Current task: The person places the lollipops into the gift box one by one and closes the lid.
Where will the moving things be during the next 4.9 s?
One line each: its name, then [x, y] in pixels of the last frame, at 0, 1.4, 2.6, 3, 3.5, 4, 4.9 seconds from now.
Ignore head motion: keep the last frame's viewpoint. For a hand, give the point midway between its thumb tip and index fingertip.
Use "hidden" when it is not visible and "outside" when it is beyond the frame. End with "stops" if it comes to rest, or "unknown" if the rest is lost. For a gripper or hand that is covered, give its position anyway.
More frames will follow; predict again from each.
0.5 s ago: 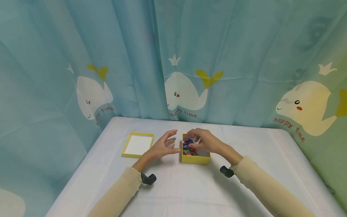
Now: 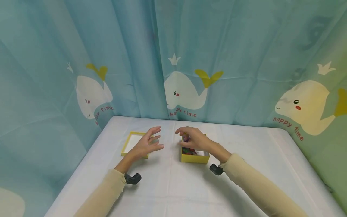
yellow gift box lid: [134, 144] [138, 145] [144, 138] [148, 134] [151, 130] [153, 130] [155, 126]
left hand: [162, 136] [129, 136] [133, 131] [136, 129] [139, 127] [140, 124] [142, 124]
right hand: [176, 139] [149, 141] [154, 135] [158, 132] [162, 128] [166, 126] [167, 125]

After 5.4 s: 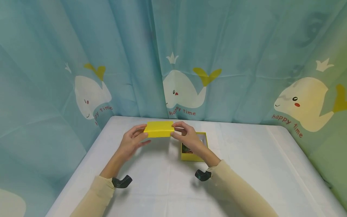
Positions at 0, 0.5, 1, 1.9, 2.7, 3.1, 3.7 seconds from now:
yellow gift box lid: [159, 129] [169, 132] [179, 136] [194, 141] [195, 143] [195, 143] hidden
left hand: [147, 131] [155, 136] [166, 140] [182, 145] stops
right hand: [171, 130] [181, 136] [193, 140] [207, 146] stops

